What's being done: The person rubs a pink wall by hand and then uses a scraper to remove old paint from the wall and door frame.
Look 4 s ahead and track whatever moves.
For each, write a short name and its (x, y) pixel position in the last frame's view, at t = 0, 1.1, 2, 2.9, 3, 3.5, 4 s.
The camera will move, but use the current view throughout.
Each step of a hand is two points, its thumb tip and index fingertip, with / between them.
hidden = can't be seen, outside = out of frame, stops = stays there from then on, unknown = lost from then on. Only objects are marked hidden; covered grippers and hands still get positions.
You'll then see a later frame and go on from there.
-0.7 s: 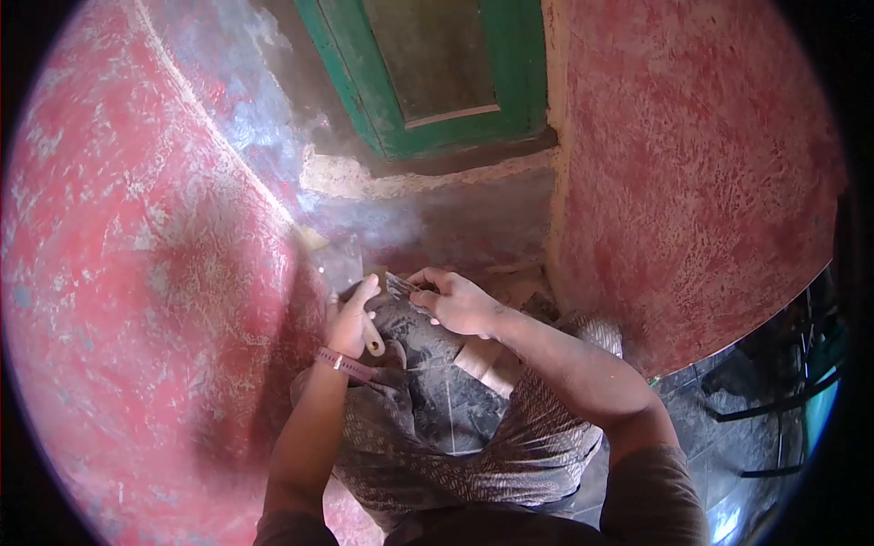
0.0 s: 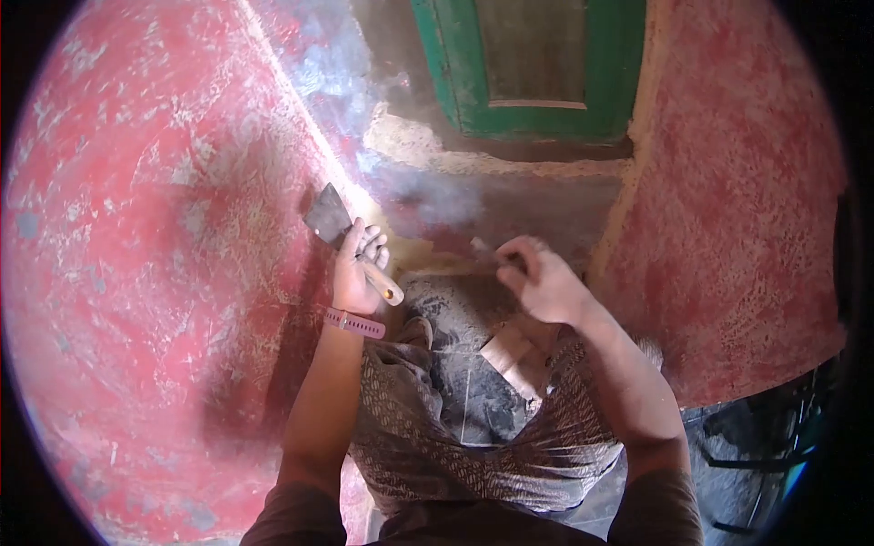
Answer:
paint scraper with wooden handle: (350, 243) (424, 264) (432, 267) (416, 197) (419, 201) (412, 191) (426, 197)
dark folded sandpaper: (493, 255) (474, 266) (476, 289) (523, 218) (524, 215) (507, 209) (526, 208)
left hand: (354, 221)/(365, 225) (438, 261)/(455, 245) (450, 268)/(463, 271) (427, 178)/(451, 191) (431, 185)/(452, 201) (419, 178)/(431, 192) (436, 184)/(452, 197)
right hand: (507, 272)/(505, 254) (479, 261)/(477, 257) (474, 268)/(469, 264) (535, 198)/(517, 196) (538, 193)/(515, 193) (511, 194)/(508, 200) (526, 201)/(530, 207)

